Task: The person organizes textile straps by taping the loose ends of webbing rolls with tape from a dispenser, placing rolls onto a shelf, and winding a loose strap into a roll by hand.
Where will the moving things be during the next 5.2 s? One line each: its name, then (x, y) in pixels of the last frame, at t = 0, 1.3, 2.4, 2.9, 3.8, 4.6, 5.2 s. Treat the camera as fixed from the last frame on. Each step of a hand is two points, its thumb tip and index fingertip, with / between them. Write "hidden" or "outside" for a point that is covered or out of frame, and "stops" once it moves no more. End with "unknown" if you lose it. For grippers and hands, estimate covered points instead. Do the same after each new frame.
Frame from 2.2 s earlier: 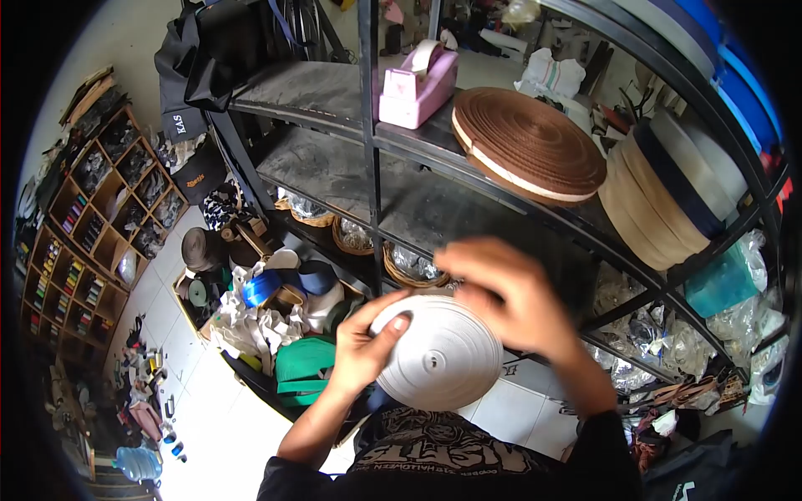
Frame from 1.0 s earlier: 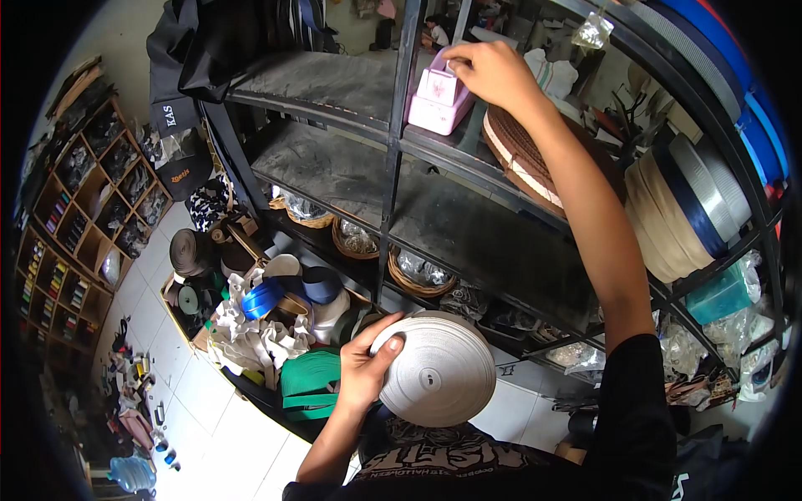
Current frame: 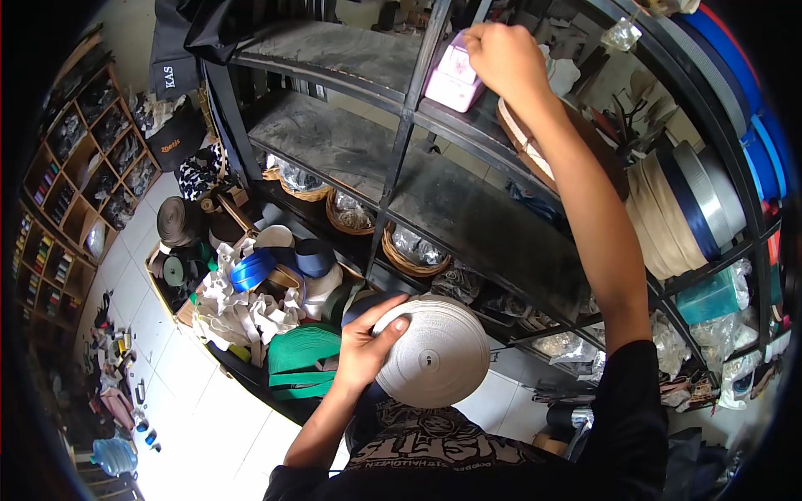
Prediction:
white webbing roll: (431, 352) (412, 355) (409, 340) (461, 373) (490, 402) (494, 400) (506, 400)
piece of clear tape: hidden (463, 44) (453, 68) (480, 316) (497, 360) (514, 361) (515, 360)
left hand: (406, 322)/(404, 298) (385, 328)/(380, 307) (385, 314)/(377, 290) (437, 363)/(435, 319) (469, 405)/(478, 352) (481, 402)/(465, 329) (486, 382)/(487, 348)
right hand: (471, 40)/(470, 38) (474, 46)/(470, 42) (454, 82)/(453, 70) (494, 319)/(488, 298) (510, 376)/(508, 361) (525, 360)/(524, 344) (547, 365)/(537, 353)

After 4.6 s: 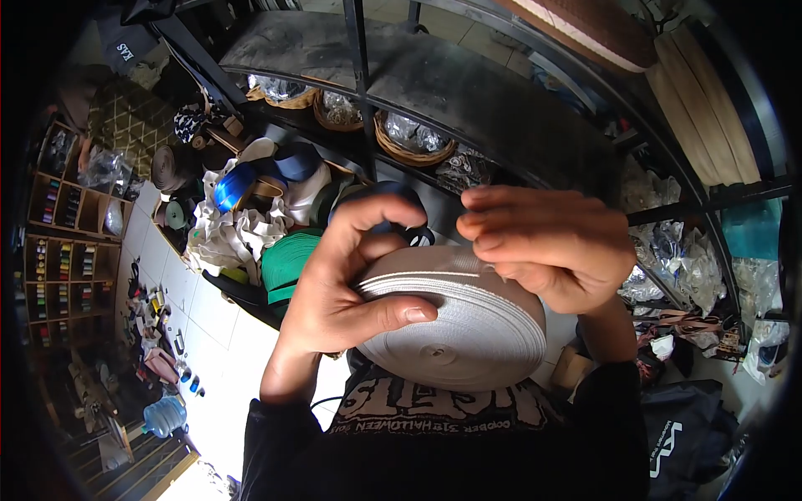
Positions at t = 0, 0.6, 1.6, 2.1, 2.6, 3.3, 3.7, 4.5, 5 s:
white webbing roll: (449, 322) (462, 326) (445, 326) (449, 328) (454, 333) (459, 339) (464, 340) (503, 351) (511, 333)
piece of clear tape: (466, 261) (471, 259) (473, 270) (468, 269) (475, 276) (480, 282) (489, 287) hidden hidden
left hand: (430, 324)/(404, 209) (414, 294)/(441, 239) (431, 277)/(438, 261) (433, 284)/(437, 232) (441, 280)/(455, 264) (443, 284)/(454, 270) (450, 286)/(459, 272) (498, 294)/(519, 271) (513, 263)/(526, 247)
right hand: (490, 260)/(482, 231) (531, 274)/(513, 251) (511, 261)/(499, 238) (489, 281)/(490, 260) (495, 292)/(491, 273) (522, 313)/(506, 293) (524, 373)/(509, 303) (533, 368)/(551, 290) (553, 362)/(579, 291)

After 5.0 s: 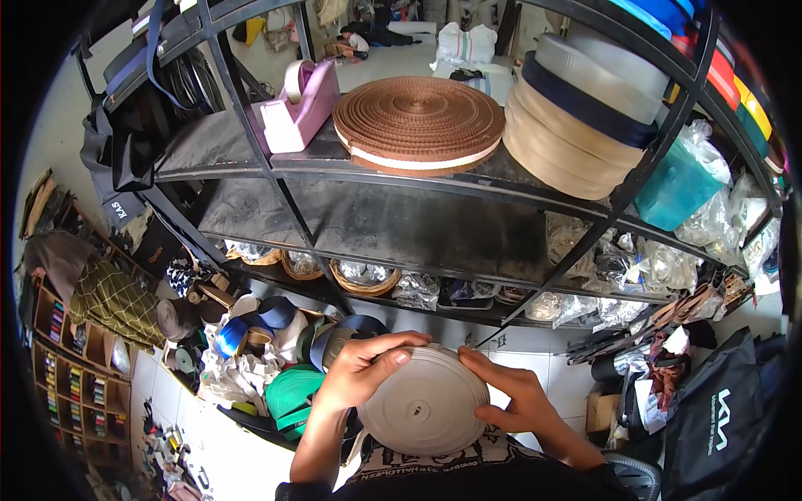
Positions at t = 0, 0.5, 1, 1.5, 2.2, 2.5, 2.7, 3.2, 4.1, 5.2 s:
white webbing roll: (422, 401) (438, 353) (492, 314) (593, 276) (730, 295) hidden hidden hidden hidden hidden
left hand: (408, 354)/(420, 340) (384, 308)/(394, 294) (445, 269)/(433, 239) (542, 293)/(546, 283) (691, 317)/(691, 274) (679, 318)/(677, 275) (660, 316)/(659, 275) (752, 255)/(751, 238) unknown
right hand: (471, 414)/(467, 356) (480, 373)/(491, 316) (531, 340)/(517, 321) (613, 328)/(604, 293) (722, 352)/(726, 323) unknown

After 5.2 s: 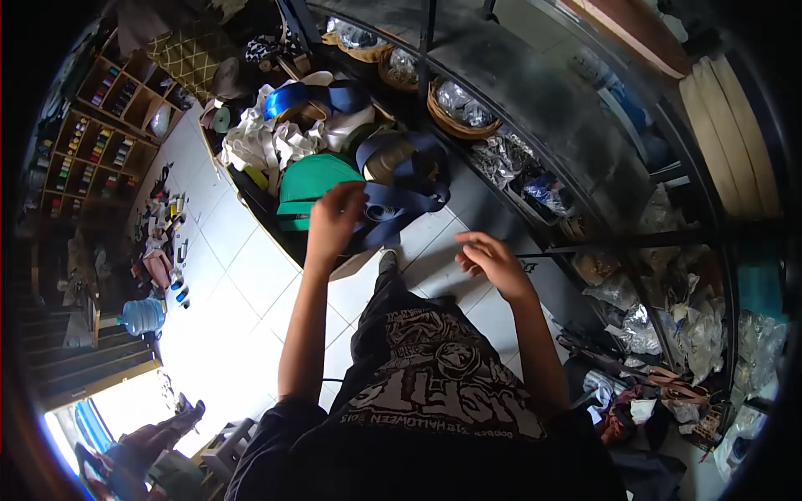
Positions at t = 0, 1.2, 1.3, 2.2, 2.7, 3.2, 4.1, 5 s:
navy blue webbing strap roll: (393, 205) (372, 201) (373, 205) (386, 187) (491, 151) (558, 133) (532, 66) (577, 99)
left hand: (358, 198)/(362, 188) (375, 217)/(368, 184) (375, 223)/(370, 187) (380, 216)/(381, 172) (484, 171)/(494, 115) (556, 133)/(555, 92) (535, 40)/(531, 13) (575, 85)/(568, 51)
right hand: (468, 248)/(458, 239) (384, 214)/(386, 190) (381, 216)/(383, 188) (400, 204)/(406, 182) (581, 157)/(553, 125) (510, 188)/(487, 189) (511, 262)/(502, 264) (508, 181)/(497, 178)

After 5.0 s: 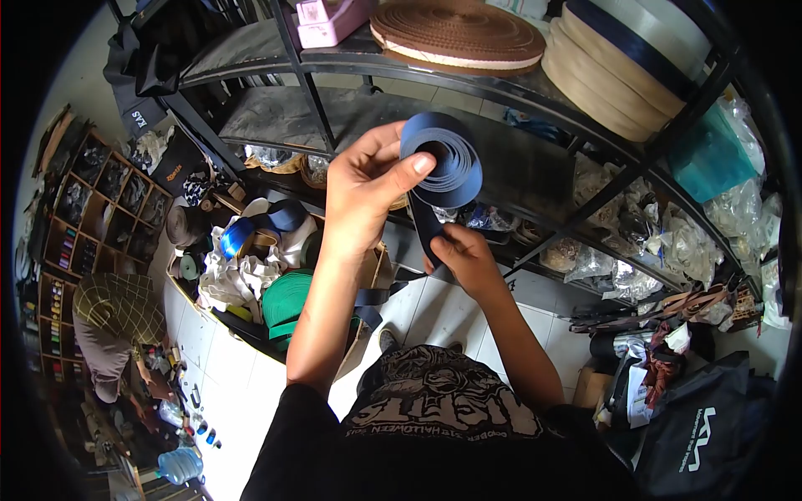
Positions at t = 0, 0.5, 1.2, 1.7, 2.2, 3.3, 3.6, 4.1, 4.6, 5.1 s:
navy blue webbing strap roll: (440, 160) (432, 155) (422, 168) (392, 163) (306, 141) (194, 85) (133, 92) (115, 156) (119, 158) (157, 152)
left hand: (426, 159)/(417, 126) (422, 165)/(412, 126) (411, 180)/(402, 139) (378, 175)/(371, 132) (305, 157)/(314, 116) (174, 99)/(206, 62) (115, 109)/(145, 78) (102, 165)/(121, 144) (107, 168)/(126, 147) (141, 164)/(156, 137)
right hand: (429, 243)/(421, 243) (447, 270)/(444, 277) (468, 307)/(463, 308) (471, 335)/(467, 335) (490, 341)/(489, 342) (429, 320)/(421, 296) (397, 299)/(400, 261) (358, 293)/(362, 268) (369, 286)/(376, 277) (432, 302)/(429, 291)

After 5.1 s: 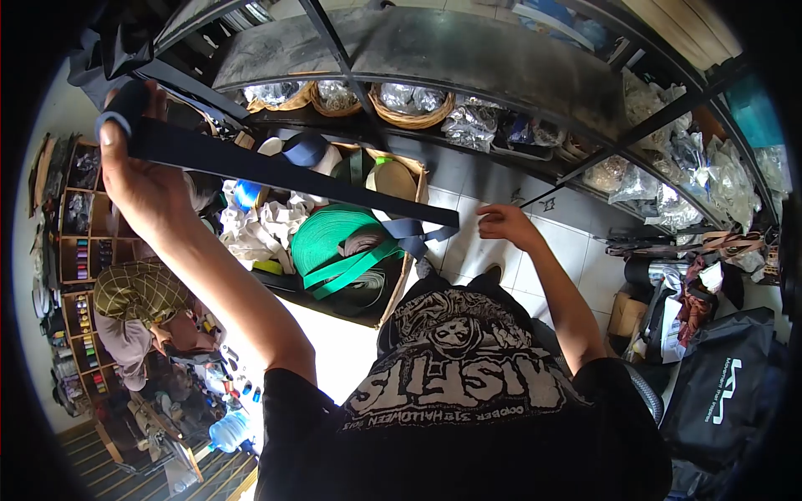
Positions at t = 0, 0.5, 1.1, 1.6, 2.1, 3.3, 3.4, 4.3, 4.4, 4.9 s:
navy blue webbing strap roll: (124, 113) (181, 82) (199, 83) (275, 81) (477, 99) (394, 115) (395, 120) (366, 147) (398, 159) (474, 182)
left hand: (102, 134)/(122, 98) (167, 88)/(170, 64) (189, 85)/(187, 70) (266, 78)/(258, 61) (489, 123)/(450, 39) (410, 140)/(378, 71) (412, 153)/(379, 75) (374, 172)/(306, 77) (413, 184)/(361, 73) (476, 241)/(479, 129)
right hand: (483, 226)/(477, 214) (535, 231)/(522, 223) (594, 213)/(578, 198) (608, 197)/(594, 182) (463, 193)/(490, 59) (419, 178)/(421, 69) (422, 184)/(423, 69) (454, 217)/(440, 95) (487, 192)/(443, 85) (481, 183)/(463, 156)

